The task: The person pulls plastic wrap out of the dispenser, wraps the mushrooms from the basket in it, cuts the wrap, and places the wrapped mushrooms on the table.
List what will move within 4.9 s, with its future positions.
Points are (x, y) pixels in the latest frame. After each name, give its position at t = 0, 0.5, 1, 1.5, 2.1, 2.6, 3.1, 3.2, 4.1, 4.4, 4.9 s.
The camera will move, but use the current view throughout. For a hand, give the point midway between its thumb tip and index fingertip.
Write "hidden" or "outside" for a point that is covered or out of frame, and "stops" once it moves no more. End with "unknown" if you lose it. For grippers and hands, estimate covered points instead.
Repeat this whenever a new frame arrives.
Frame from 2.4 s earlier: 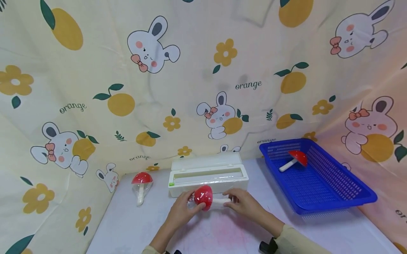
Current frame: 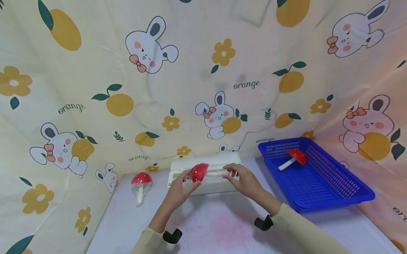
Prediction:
red-capped toy mushroom: (203, 172) (201, 163) (201, 157) (200, 151) (200, 160) (202, 175) (203, 189) (203, 191) (207, 200) stops
clear plastic wrap: (214, 176) (213, 169) (213, 165) (212, 162) (213, 166) (215, 175) (216, 186) (216, 187) (216, 194) stops
left hand: (200, 175) (199, 166) (199, 160) (197, 155) (198, 164) (197, 180) (201, 191) (202, 193) (205, 201) stops
right hand: (227, 173) (226, 163) (226, 156) (225, 150) (226, 158) (227, 177) (229, 191) (229, 193) (228, 202) stops

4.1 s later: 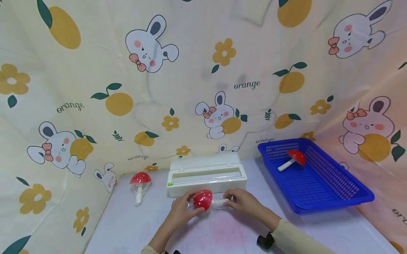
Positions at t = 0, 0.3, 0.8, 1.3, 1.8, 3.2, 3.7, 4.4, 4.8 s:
left hand: (204, 201) (204, 200) (205, 200) (202, 199) (183, 193) (180, 179) stops
right hand: (228, 202) (227, 201) (227, 203) (229, 203) (224, 194) (197, 178) (188, 177) (179, 180) (177, 182)

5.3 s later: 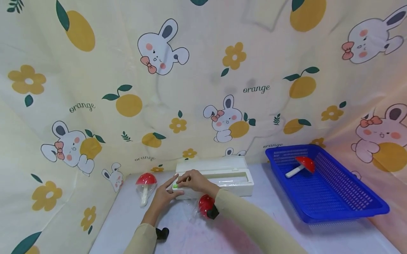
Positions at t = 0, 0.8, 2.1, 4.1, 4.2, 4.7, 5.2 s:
green slide cutter: (176, 186) (176, 186) (201, 185) hidden (251, 182) hidden hidden
left hand: (184, 182) (185, 182) (185, 181) (186, 183) (185, 182) (185, 187) (193, 195)
right hand: (182, 185) (181, 186) (206, 184) unknown

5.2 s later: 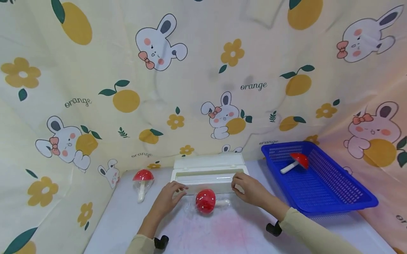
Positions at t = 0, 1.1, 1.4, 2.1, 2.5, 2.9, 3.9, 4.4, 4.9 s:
red-capped toy mushroom: (209, 202) (208, 202) (208, 202) (206, 196) (205, 192) (207, 189) (203, 194) stops
left hand: (191, 192) (201, 201) (202, 199) (199, 191) (197, 186) (200, 187) (195, 193) (195, 188) (196, 192)
right hand: (237, 189) (226, 210) (222, 203) (221, 196) (220, 196) (222, 193) (219, 197) stops

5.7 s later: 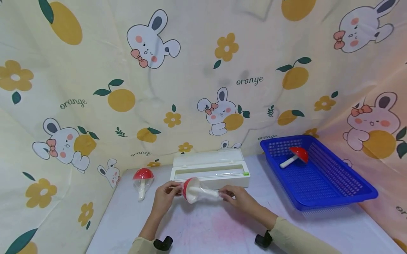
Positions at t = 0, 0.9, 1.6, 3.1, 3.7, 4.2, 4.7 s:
red-capped toy mushroom: (196, 190) (201, 195) (202, 192) (179, 188) (165, 184) (161, 181) (162, 178)
left hand: (186, 185) (195, 184) (195, 184) (178, 179) (162, 175) (159, 171) (163, 167)
right hand: (224, 195) (219, 207) (217, 208) (208, 204) (228, 187) (240, 174) (240, 174)

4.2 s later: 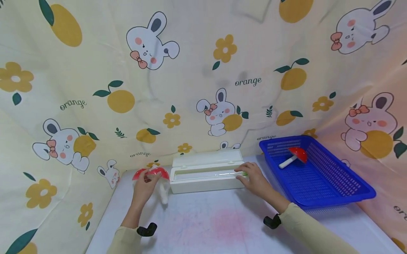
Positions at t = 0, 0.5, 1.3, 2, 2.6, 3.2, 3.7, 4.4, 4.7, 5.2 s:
red-capped toy mushroom: (160, 181) (160, 178) (161, 177) (154, 185) stops
clear plastic wrap: (208, 175) (208, 175) (208, 175) (208, 174) (207, 172) (208, 168) (207, 163) (207, 158) (206, 156) (206, 152)
left hand: (158, 171) (162, 168) (165, 170) (186, 174) (185, 173) (186, 169) (184, 163) (182, 153) (180, 150) (178, 143)
right hand: (239, 174) (239, 175) (239, 175) (239, 170) (239, 170) (239, 165) (239, 158) (240, 149) (240, 145) (241, 138)

